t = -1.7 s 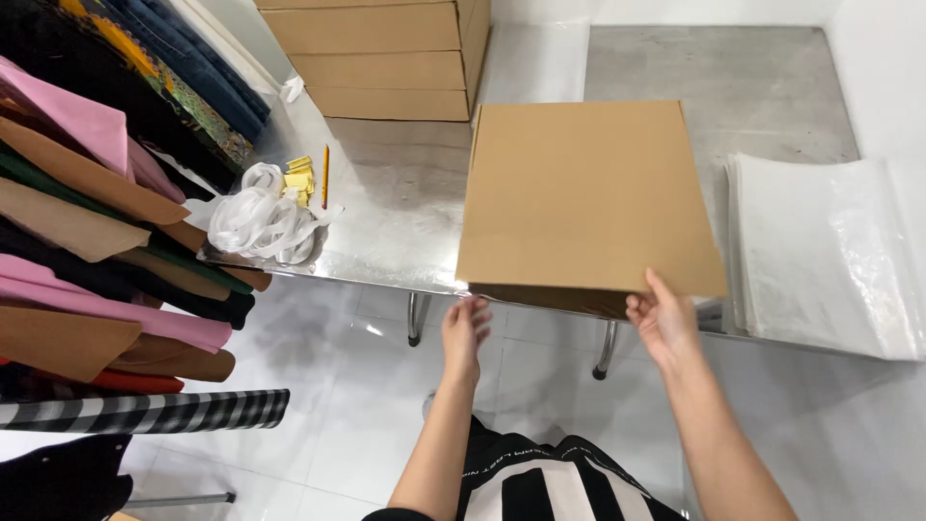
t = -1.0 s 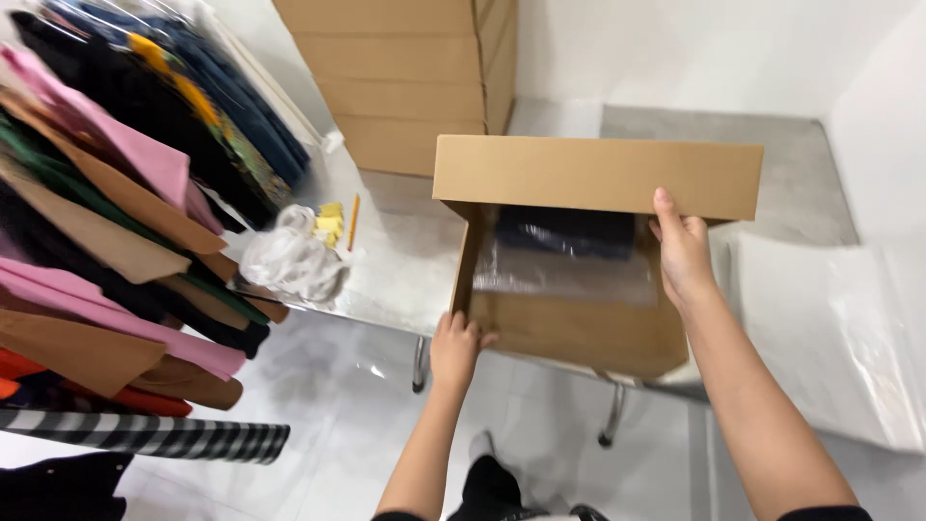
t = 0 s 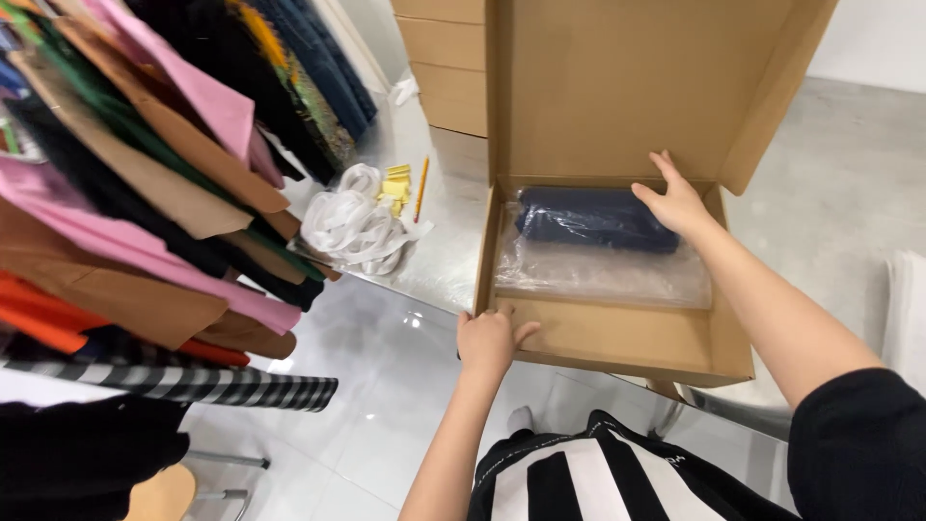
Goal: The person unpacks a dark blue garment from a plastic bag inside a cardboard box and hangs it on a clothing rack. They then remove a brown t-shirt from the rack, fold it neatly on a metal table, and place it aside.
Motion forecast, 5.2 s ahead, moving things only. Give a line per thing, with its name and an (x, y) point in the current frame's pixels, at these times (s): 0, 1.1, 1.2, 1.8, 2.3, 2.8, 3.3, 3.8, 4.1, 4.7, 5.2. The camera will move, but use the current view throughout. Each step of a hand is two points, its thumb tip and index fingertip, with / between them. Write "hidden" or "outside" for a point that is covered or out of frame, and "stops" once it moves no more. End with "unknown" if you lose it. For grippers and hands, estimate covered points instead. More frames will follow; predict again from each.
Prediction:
clear plastic zip bag: (600, 258) (609, 218) (601, 215) (610, 316) (590, 390) (579, 376) (574, 371) (590, 381) (583, 388) (582, 396) (577, 398)
left hand: (536, 326)/(511, 315) (514, 230)/(484, 183) (512, 222)/(488, 193) (499, 254)/(495, 234) (470, 437)/(471, 440) (527, 468)/(539, 453) outside (531, 474)/(523, 493) (450, 457)/(440, 478) outside outside
right hand: (631, 185)/(653, 153) (700, 247)/(740, 215) (704, 244)/(744, 220) (777, 308)/(801, 288) outside/(727, 518) outside outside outside outside outside outside

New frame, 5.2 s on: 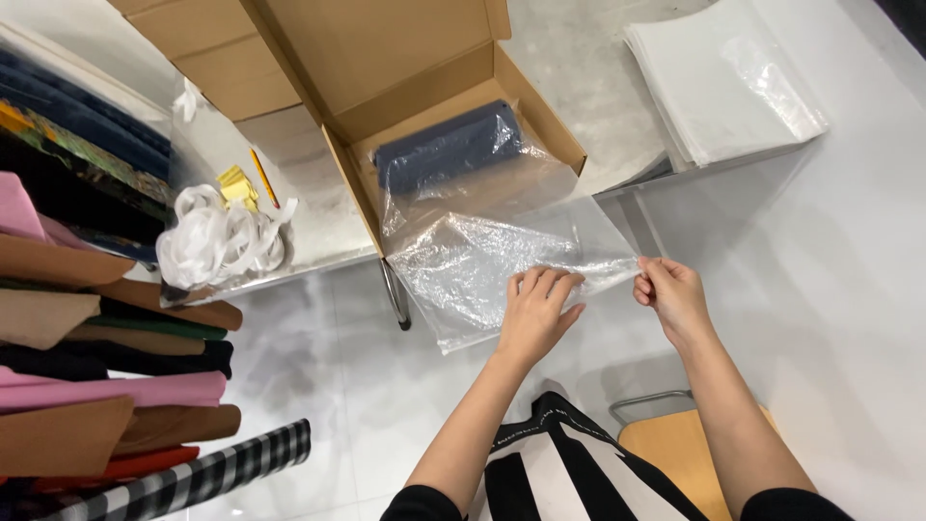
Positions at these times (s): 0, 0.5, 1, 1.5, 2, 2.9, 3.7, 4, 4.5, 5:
clear plastic zip bag: (492, 232) (490, 234) (492, 227) (493, 231) (480, 193) (498, 180) (505, 158) (499, 131) (516, 166) (506, 154)
navy garment with white stripes: (449, 146) (449, 146) (449, 146) (449, 146) (449, 146) (449, 146) (472, 150) (439, 146) (468, 144) (451, 137)
left hand: (577, 305)/(579, 280) (539, 303)/(546, 291) (436, 333)/(434, 328) (440, 340)/(435, 338) (406, 241)/(400, 247) (377, 202)/(394, 161) (359, 168)/(370, 132) (341, 117)/(349, 91) (436, 163)/(429, 154) (421, 113)/(417, 109)
right hand: (638, 259)/(643, 275) (641, 260)/(647, 275) (632, 266)/(638, 281) (638, 262)/(642, 277) (561, 225)/(572, 206) (493, 247)/(507, 251) (426, 181)/(436, 150) (394, 139)/(432, 148) (433, 159)/(420, 136) (418, 149)/(410, 99)

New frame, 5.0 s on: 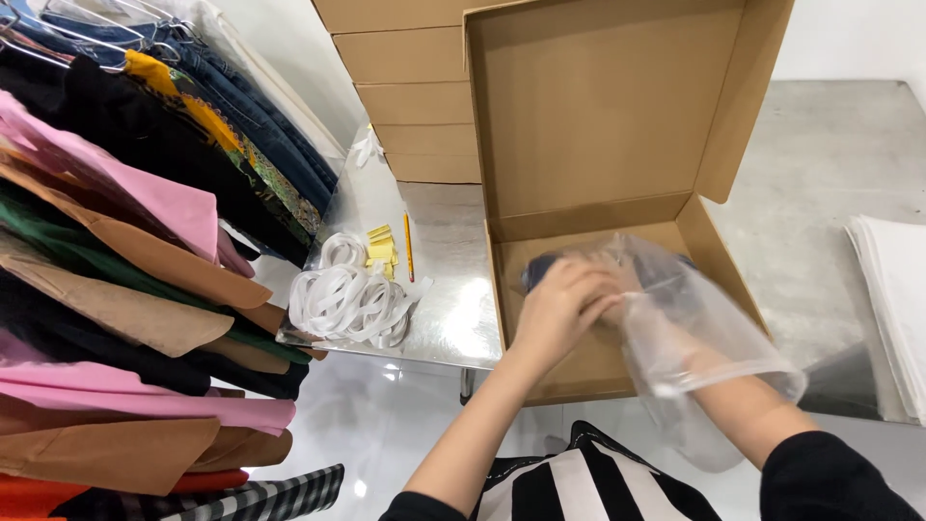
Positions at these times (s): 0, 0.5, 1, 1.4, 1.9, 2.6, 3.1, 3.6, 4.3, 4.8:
clear plastic zip bag: (680, 340) (688, 303) (670, 305) (624, 272) (576, 215) (580, 290) stops
navy garment with white stripes: (608, 278) (592, 253) (595, 274) (638, 260) (813, 220) (916, 306) outside outside outside outside
left hand: (620, 298)/(616, 290) (540, 246)/(543, 236) (504, 252)/(511, 274) (456, 242)/(468, 258) (384, 244)/(400, 259) (450, 318)/(430, 282) outside outside outside outside
right hand: (572, 286)/(582, 233) (584, 230)/(595, 192) (618, 216)/(614, 221) (668, 215)/(663, 225) (833, 186)/(891, 192) (859, 304)/outside outside outside outside outside

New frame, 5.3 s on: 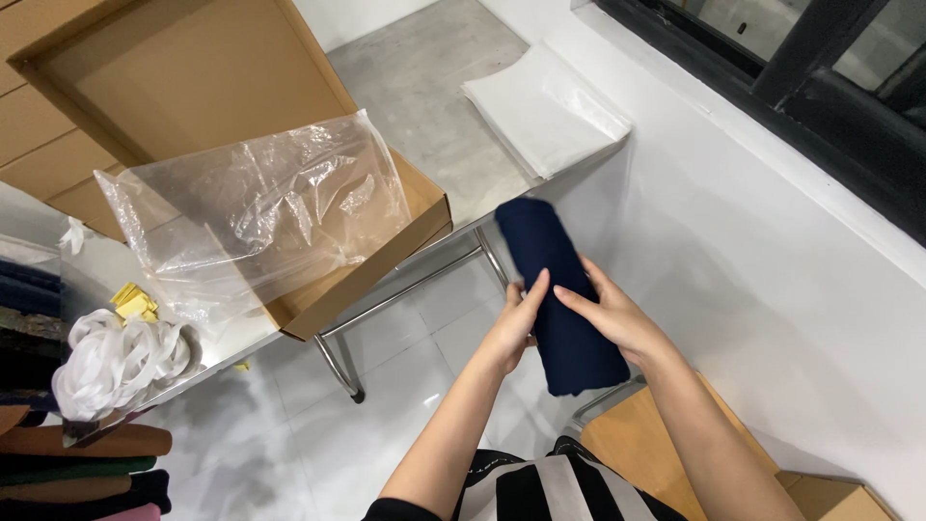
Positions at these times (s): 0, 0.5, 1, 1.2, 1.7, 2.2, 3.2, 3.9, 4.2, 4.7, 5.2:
navy garment with white stripes: (561, 298) (566, 274) (533, 290) (522, 288) (475, 305) (438, 315) (435, 317) (368, 350) (277, 423) outside outside
left hand: (554, 261)/(533, 281) (512, 266)/(520, 252) (521, 282)/(514, 259) (485, 286)/(484, 256) (468, 292)/(445, 289) (422, 308)/(392, 295) (436, 316)/(432, 302) (350, 359)/(335, 333) (274, 464)/(225, 416) outside outside
right hand: (545, 289)/(569, 254) (570, 258)/(567, 265) (526, 258)/(536, 266) (517, 267)/(517, 272) (470, 267)/(462, 283) (439, 261)/(426, 285) (429, 269)/(413, 293) (374, 344)/(355, 307) (313, 447)/(262, 362) outside outside

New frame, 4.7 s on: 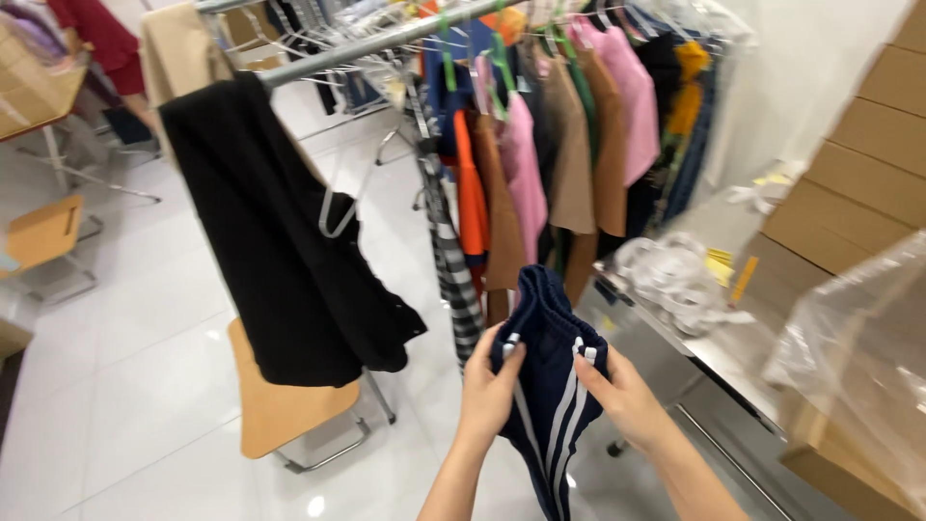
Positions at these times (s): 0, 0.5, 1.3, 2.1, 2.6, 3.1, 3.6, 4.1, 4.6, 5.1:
navy garment with white stripes: (547, 376) (456, 359) (417, 339) (517, 404) outside outside outside outside outside (629, 499)
silver wire hanger: (350, 174) (350, 174) (383, 130) (544, 303) outside outside outside outside outside (611, 423)
left hand: (519, 345)/(516, 321) (379, 306)/(376, 304) (346, 233)/(348, 228) (487, 311)/(497, 299) outside outside outside (687, 498)/(688, 474) (599, 433)/(600, 416) (520, 394)/(521, 343)
right hand: (577, 357)/(568, 359) (396, 238)/(399, 218) (374, 150)/(370, 130) (541, 359)/(529, 343) outside unknown

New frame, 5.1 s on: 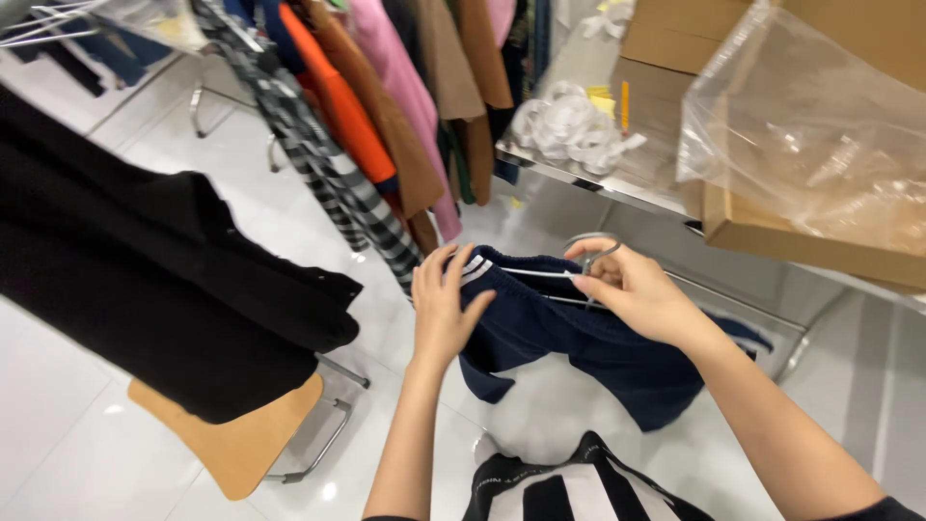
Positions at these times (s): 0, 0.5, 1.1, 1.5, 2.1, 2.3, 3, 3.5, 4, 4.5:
clear plastic zip bag: (810, 130) (810, 130) (810, 130) (810, 130) (810, 130) (810, 130) (810, 130) (810, 130) (787, 153) (790, 142)
navy garment with white stripes: (593, 333) (494, 302) (339, 201) (313, 181) (345, 219) stops
silver wire hanger: (576, 275) (405, 227) (185, 40) (178, 42) (201, 51) (201, 51) hidden hidden hidden hidden
left hand: (489, 292)/(469, 245) (350, 271)/(339, 247) (218, 196)/(223, 176) (187, 149)/(201, 142) (312, 222)/(299, 215) (389, 243)/(377, 229) (722, 267)/(728, 262) (713, 219)/(708, 220) (677, 170)/(674, 177) (674, 168)/(679, 177)
right hand: (581, 285)/(571, 253) (393, 228)/(383, 198) (157, 33)/(135, 6) (149, 39)/(129, 17) (290, 158)/(267, 131) (396, 189)/(384, 168) (831, 248)/(821, 232) outside (867, 231)/(910, 220) (857, 214)/(888, 250)

